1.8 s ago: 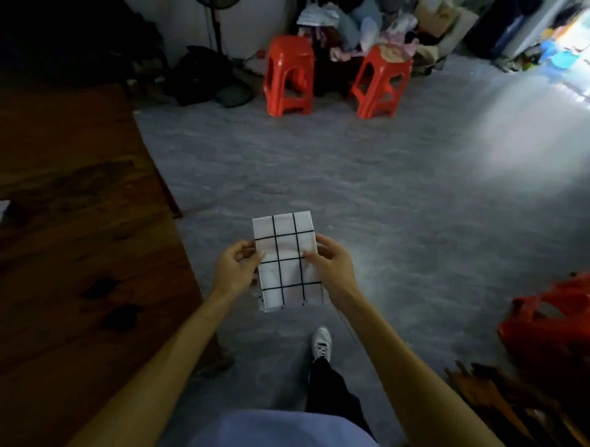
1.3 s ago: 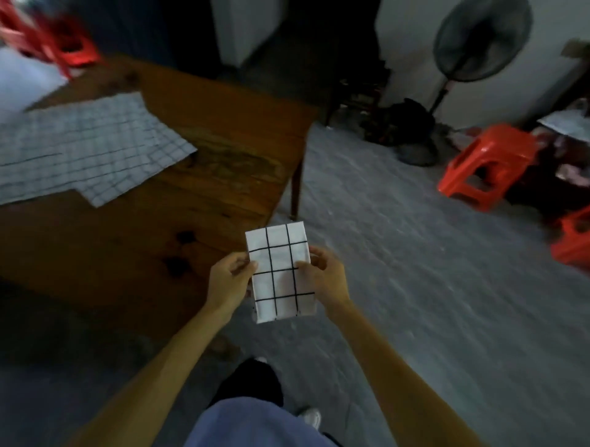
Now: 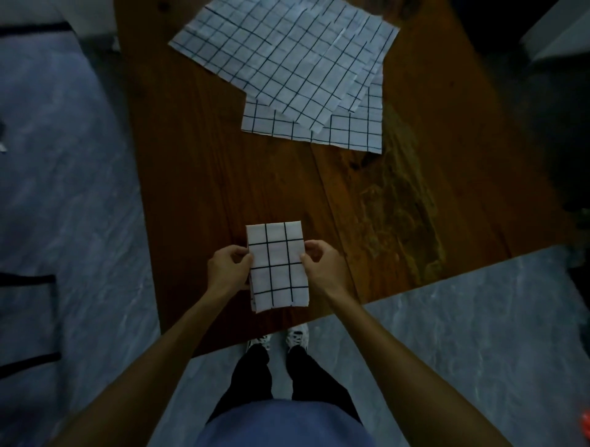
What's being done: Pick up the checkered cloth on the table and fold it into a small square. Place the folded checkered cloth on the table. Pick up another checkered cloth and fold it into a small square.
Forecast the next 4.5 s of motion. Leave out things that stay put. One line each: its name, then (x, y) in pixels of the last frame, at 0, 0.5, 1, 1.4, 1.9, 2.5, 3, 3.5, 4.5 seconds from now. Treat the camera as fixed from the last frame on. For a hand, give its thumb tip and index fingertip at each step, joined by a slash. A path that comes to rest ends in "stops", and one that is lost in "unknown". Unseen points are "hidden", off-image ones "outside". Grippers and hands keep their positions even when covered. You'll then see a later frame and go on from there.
left hand: (250, 254)/(248, 248) (238, 240)/(237, 231) outside/(19, 162) outside outside outside outside outside outside
right hand: (303, 252)/(305, 241) (293, 234)/(293, 225) (98, 165)/(101, 134) outside outside outside outside outside outside

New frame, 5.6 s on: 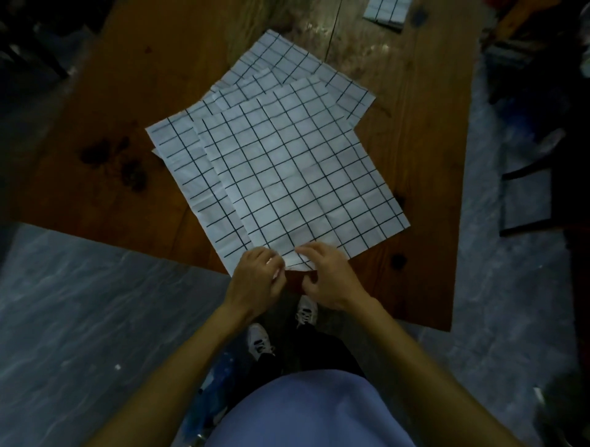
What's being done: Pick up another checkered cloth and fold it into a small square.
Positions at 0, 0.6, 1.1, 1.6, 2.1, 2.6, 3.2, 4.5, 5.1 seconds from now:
white checkered cloth: (297, 175) (280, 172) (282, 163) (280, 152) (284, 160) (289, 177) (287, 191) (284, 213) (284, 216)
left hand: (284, 270)/(281, 269) (230, 203)/(235, 194) (91, 105)/(101, 96) outside outside (233, 62)/(229, 58) (221, 162)/(217, 159) (280, 153)/(279, 132) (276, 156)/(273, 135)
right hand: (303, 275)/(296, 247) (305, 216)/(305, 216) (382, 148)/(389, 145) outside (357, 8)/(355, 11) (356, 79)/(359, 78) (331, 187)/(331, 183) (279, 151)/(290, 137) (286, 157)/(298, 141)

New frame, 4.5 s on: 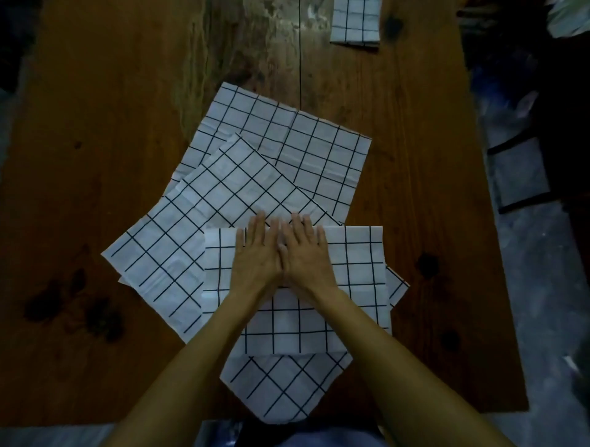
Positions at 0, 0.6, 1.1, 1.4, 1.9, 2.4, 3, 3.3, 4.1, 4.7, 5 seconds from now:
white checkered cloth: (295, 290) (294, 290) (295, 289) (298, 288) (296, 288) (296, 300) (284, 323) (299, 330) (310, 302) (402, 273) (380, 300)
left hand: (281, 246)/(271, 215) (276, 246)/(263, 217) (290, 248)/(282, 219) (244, 248)/(234, 222) (289, 230)/(288, 229) (289, 233)/(296, 226) (260, 238)/(267, 227) (251, 252)/(255, 227) (286, 203)/(294, 238) (388, 194)/(395, 174) (395, 210)/(378, 203)
right hand: (280, 245)/(286, 217) (288, 245)/(296, 218) (287, 250)/(290, 221) (343, 250)/(358, 223) (302, 228)/(304, 227) (298, 234)/(297, 227) (270, 248)/(277, 271) (272, 248)/(281, 245) (335, 195)/(319, 190) (430, 166)/(401, 156) (412, 184)/(402, 162)

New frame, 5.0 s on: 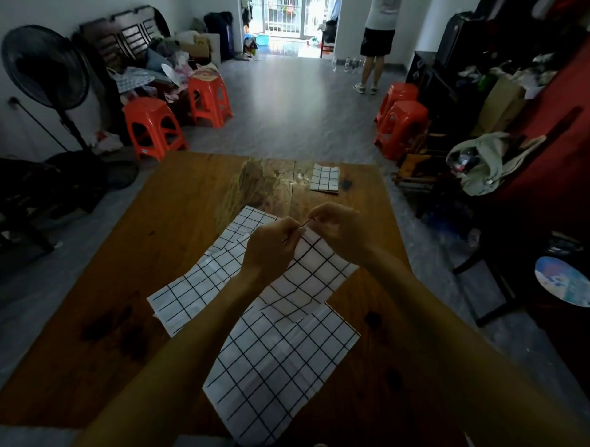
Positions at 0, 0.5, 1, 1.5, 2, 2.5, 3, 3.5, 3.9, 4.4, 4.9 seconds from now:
white checkered cloth: (304, 272) (294, 268) (294, 255) (298, 253) (302, 254) (299, 255) (307, 250) (303, 257) (303, 260) (300, 264) (304, 259)
left hand: (303, 227)/(300, 229) (265, 258)/(266, 256) (282, 243)/(275, 227) (286, 235)/(286, 237) (276, 243)/(275, 230) (265, 254)/(269, 254) (292, 236)/(292, 232) (287, 230)/(296, 234) (296, 230)/(298, 227) (295, 230)/(302, 228) (292, 224)/(298, 223)
right hand: (309, 221)/(307, 215) (306, 219)/(303, 217) (304, 224)/(302, 223) (309, 210)/(307, 214) (321, 212)/(320, 216) (316, 205)/(316, 207) (312, 209)/(313, 209) (321, 224)/(316, 231) (305, 234)/(299, 221) (298, 246)/(295, 245) (311, 231)/(300, 231)

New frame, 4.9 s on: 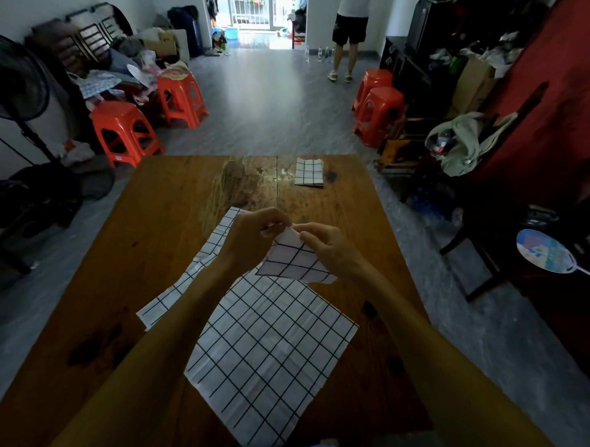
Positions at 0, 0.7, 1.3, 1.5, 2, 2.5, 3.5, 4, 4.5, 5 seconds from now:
white checkered cloth: (297, 258) (318, 271) (292, 247) (289, 252) (286, 255) (303, 252) (299, 266) (295, 259) (281, 264) (283, 265)
left hand: (281, 223)/(287, 222) (306, 231)/(307, 225) (259, 219)/(259, 207) (252, 224)/(252, 213) (246, 234)/(249, 218) (284, 244)/(283, 238) (280, 242)/(280, 240) (265, 245)/(265, 242) (261, 237)/(260, 232) (259, 236)/(259, 233)
right hand: (301, 229)/(289, 229) (300, 238)/(302, 240) (324, 264)/(320, 234) (329, 264)/(323, 225) (321, 241)/(321, 226) (329, 244)/(323, 218) (301, 253)/(299, 244) (307, 239)/(301, 238) (308, 234)/(300, 238) (310, 230)/(300, 231)

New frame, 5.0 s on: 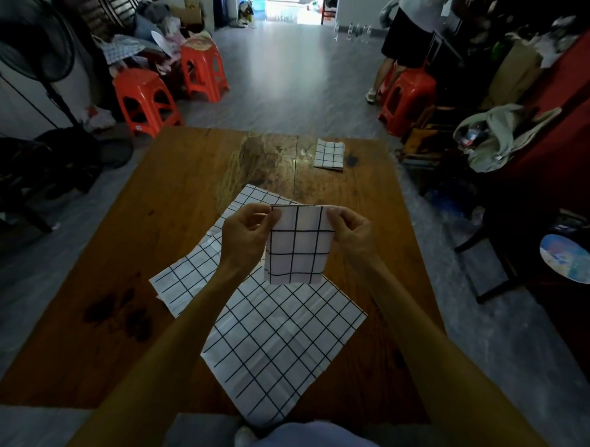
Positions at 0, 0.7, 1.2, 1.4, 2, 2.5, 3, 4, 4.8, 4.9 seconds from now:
white checkered cloth: (299, 244) (304, 249) (298, 245) (295, 253) (301, 258) (286, 249) (303, 241) (286, 257) (290, 257) (290, 262)
left hand: (278, 212)/(277, 210) (300, 209)/(280, 179) (293, 201)/(295, 198) (283, 203)/(284, 200) (300, 216)/(303, 216) (287, 223)/(291, 221) (288, 238)/(282, 232) (266, 249)/(268, 248) (264, 238)/(264, 245) (267, 245)/(269, 246)
right hand: (330, 211)/(320, 212) (314, 216)/(310, 228) (311, 229)/(315, 247) (324, 251)/(338, 273) (303, 230)/(310, 246) (319, 254)/(320, 245) (318, 230)/(312, 229) (297, 251)/(303, 253) (313, 229)/(308, 229) (313, 233)/(309, 234)

